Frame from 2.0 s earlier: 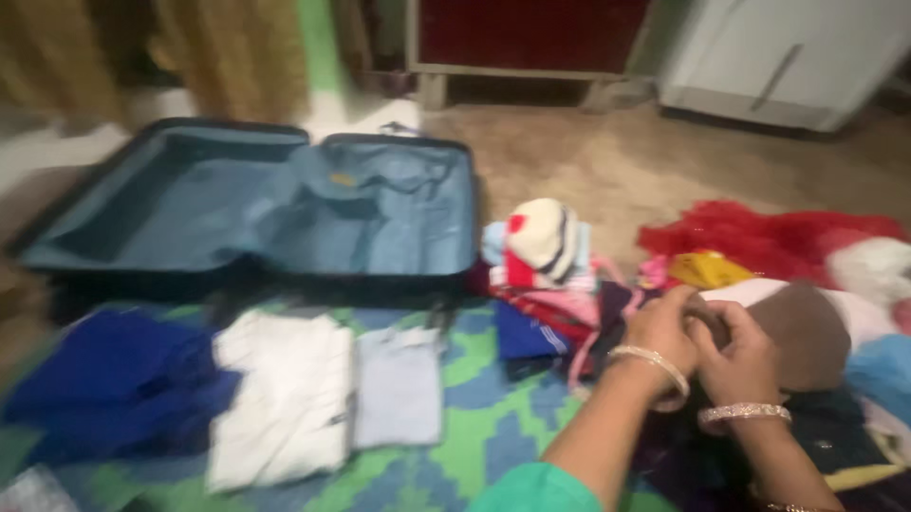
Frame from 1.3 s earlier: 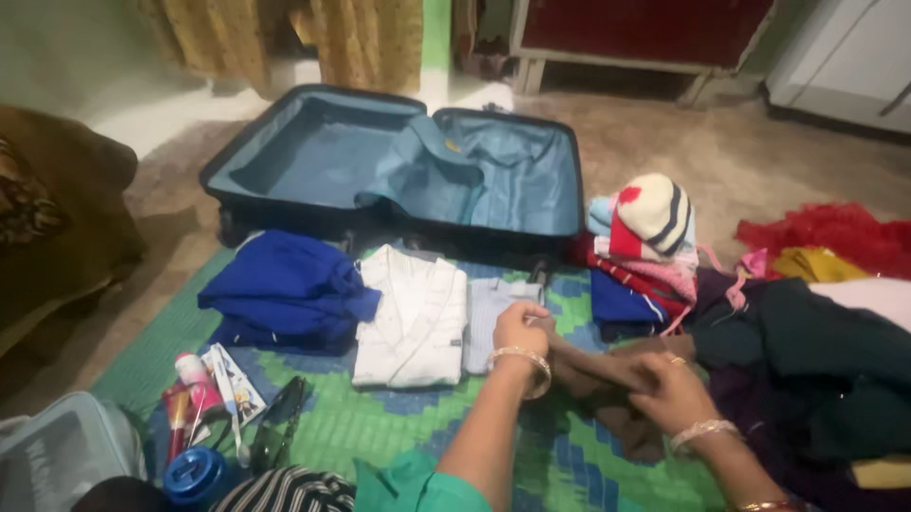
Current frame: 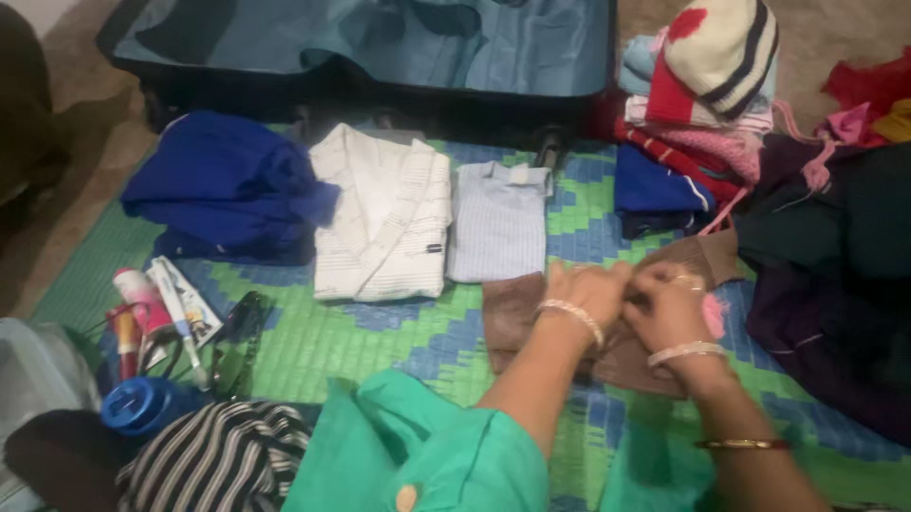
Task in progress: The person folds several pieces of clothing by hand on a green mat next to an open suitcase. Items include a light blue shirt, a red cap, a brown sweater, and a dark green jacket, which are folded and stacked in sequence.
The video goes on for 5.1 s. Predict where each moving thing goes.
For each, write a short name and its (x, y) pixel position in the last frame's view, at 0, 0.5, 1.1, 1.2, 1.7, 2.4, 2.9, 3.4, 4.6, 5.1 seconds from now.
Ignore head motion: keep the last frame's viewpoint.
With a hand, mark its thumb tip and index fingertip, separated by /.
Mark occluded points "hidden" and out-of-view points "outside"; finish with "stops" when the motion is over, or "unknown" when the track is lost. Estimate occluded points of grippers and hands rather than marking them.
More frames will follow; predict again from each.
brown ribbed sweater: (615, 327) (655, 318) (811, 265) (668, 304) (573, 327) (572, 339) (567, 313) (564, 317) (575, 302) (592, 323)
left hand: (615, 306)/(617, 279) (560, 295)/(555, 283) (668, 152)/(671, 150) (602, 204)/(604, 193) (485, 242)/(481, 235) (489, 223)/(471, 201) (566, 311)/(554, 265) (563, 398)/(563, 367) (540, 297)/(539, 296) (558, 371)/(555, 349)
right hand: (627, 304)/(631, 279) (785, 278)/(773, 270) (849, 288)/(839, 250) (724, 333)/(727, 314) (527, 396)/(523, 382) (672, 283)/(676, 276) (577, 318)/(599, 267) (574, 410)/(575, 374) (674, 334)/(715, 331) (699, 356)/(736, 326)

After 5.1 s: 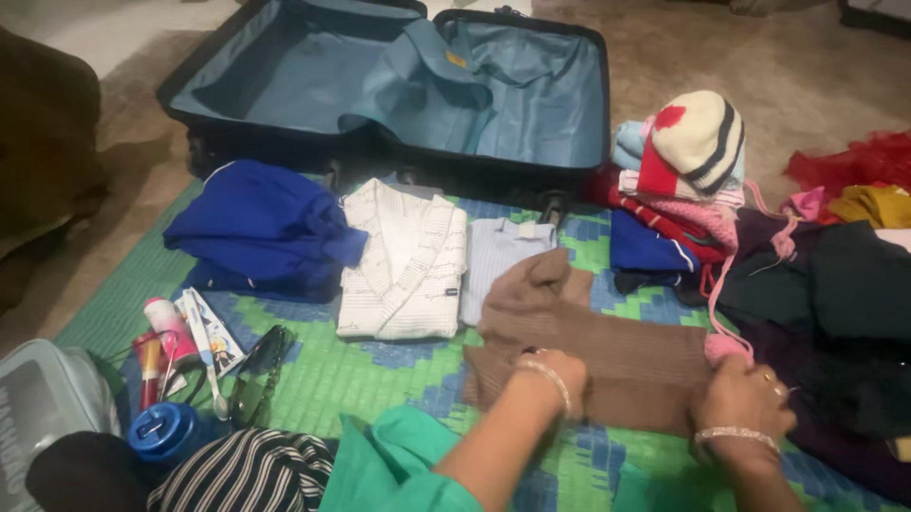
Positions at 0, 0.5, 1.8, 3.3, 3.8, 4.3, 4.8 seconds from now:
brown ribbed sweater: (598, 358) (585, 351) (558, 355) (584, 353) (587, 369) (574, 366) (562, 352)
left hand: (567, 402)/(564, 382) (491, 362)/(491, 345) (482, 319)/(492, 325) (498, 275)/(489, 261) (496, 350)/(506, 329) (512, 345)/(512, 320) (522, 319)/(514, 295)
right hand: (697, 394)/(729, 368) (571, 385)/(573, 376) (522, 339)/(515, 325) (664, 336)/(654, 316) (699, 386)/(689, 366) (538, 285)/(558, 289) (590, 281)/(582, 271)

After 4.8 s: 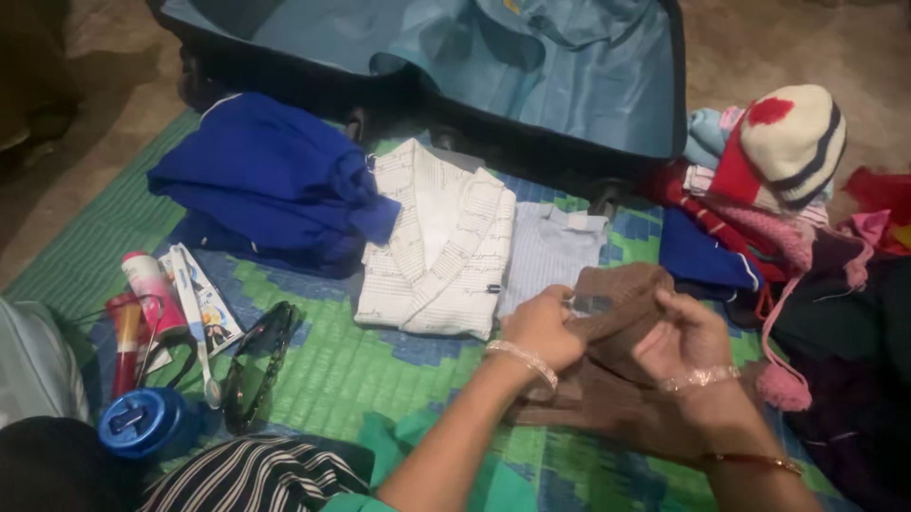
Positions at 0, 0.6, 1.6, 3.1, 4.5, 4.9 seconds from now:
brown ribbed sweater: (621, 373) (620, 369) (619, 374) (634, 397) (632, 402) (644, 399)
left hand: (580, 331)/(568, 298) (596, 301)/(606, 246) (603, 320)/(603, 305) (618, 408)/(606, 349) (774, 423)/(757, 405) (767, 376)/(767, 378)
right hand: (662, 295)/(652, 281) (674, 268)/(634, 261) (649, 310)/(623, 299) (748, 414)/(743, 394) (762, 401)/(761, 398) (787, 372)/(767, 382)

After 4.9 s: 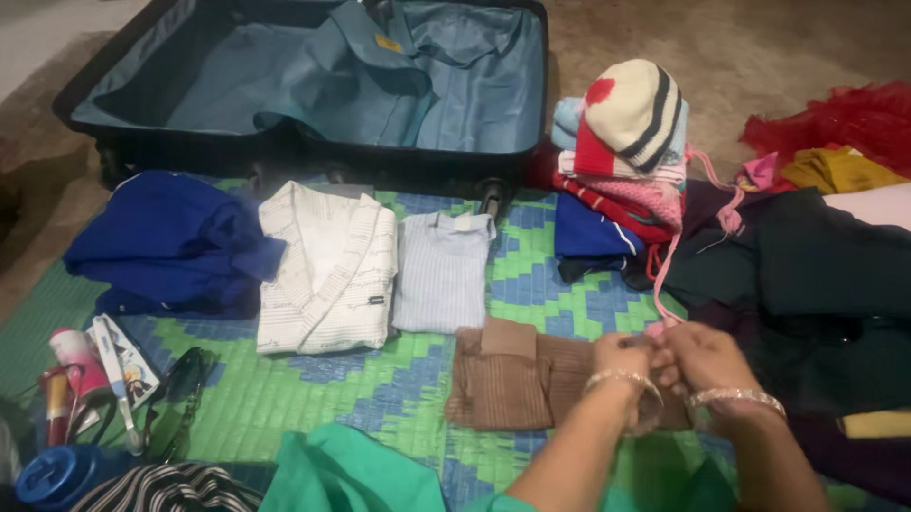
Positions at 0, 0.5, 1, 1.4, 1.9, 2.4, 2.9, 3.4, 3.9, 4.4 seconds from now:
brown ribbed sweater: (555, 381) (547, 377) (518, 373) (513, 375) (528, 375) (528, 334) (507, 318) (544, 368) (542, 363) (440, 266)
left hand: (655, 337)/(661, 339) (522, 334)/(509, 320) (482, 342)/(478, 317) (523, 367)/(522, 330) (547, 447)/(520, 340) (522, 338)/(525, 303) (523, 322)/(505, 304) (478, 330)/(506, 355) (542, 331)/(499, 311) (430, 248)/(399, 203)
right hand: (669, 330)/(657, 343) (586, 347)/(580, 346) (536, 388)/(548, 354) (511, 412)/(500, 356) (566, 364)/(586, 348) (591, 323)/(586, 303) (560, 342)/(540, 342) (595, 325)/(595, 329) (559, 340)/(561, 329) (474, 260)/(502, 216)

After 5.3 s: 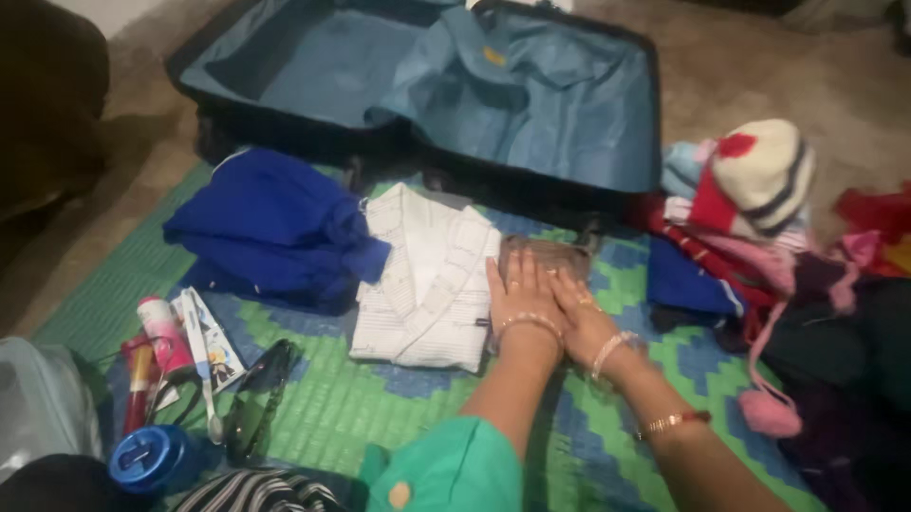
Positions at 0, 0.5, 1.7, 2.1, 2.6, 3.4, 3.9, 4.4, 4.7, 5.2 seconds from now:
dark green pants: (854, 348) (854, 348) outside (869, 357) (774, 370) (766, 377) (695, 392) (645, 379) (632, 378) (618, 354)
left hand: (554, 307)/(544, 263) (817, 393)/(792, 345) outside (819, 246)/(822, 252) (650, 319)/(633, 309) (636, 342)/(625, 328) (732, 325)/(717, 306) (581, 317)/(575, 296) (507, 292)/(509, 252) (576, 366)/(578, 344)
right hand: (554, 316)/(554, 274) (786, 398)/(793, 357) outside outside (761, 396)/(774, 376) (864, 400)/(852, 379) (706, 387)/(720, 360) (827, 384)/(837, 373) (841, 366)/(846, 367) (721, 403)/(737, 373)

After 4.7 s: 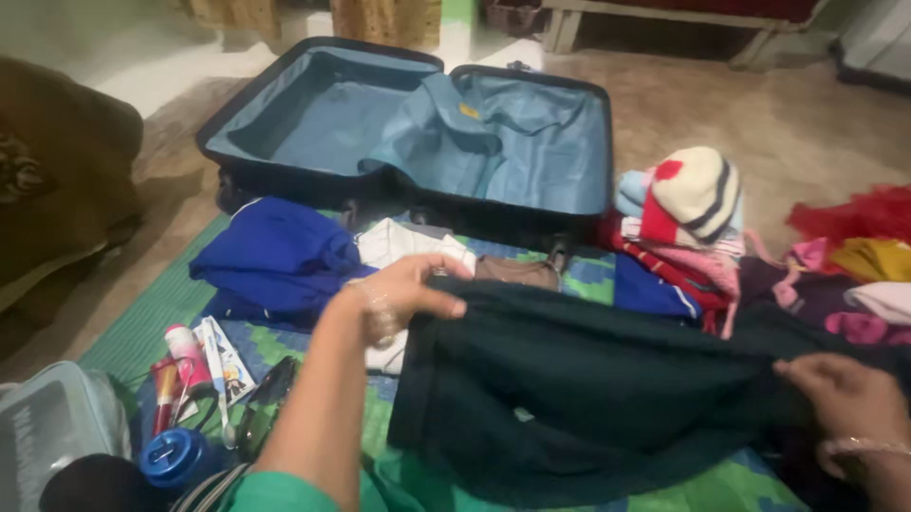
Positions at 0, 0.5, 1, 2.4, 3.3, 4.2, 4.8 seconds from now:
dark green pants: (591, 387) (587, 371) (583, 366) (548, 392) (551, 388) (574, 462) (570, 471)
left hand: (459, 308)/(464, 276) (536, 376)/(538, 357) (529, 403)/(532, 368) (447, 385)/(455, 361) (443, 308)/(446, 302) (403, 443)/(409, 426) (534, 430)/(530, 414)
right hand: (786, 368)/(793, 370) (691, 415)/(705, 385) (759, 430)/(775, 408) (655, 463)/(667, 427) (707, 351)/(730, 341) (778, 502)/(794, 490) (599, 474)/(641, 432)

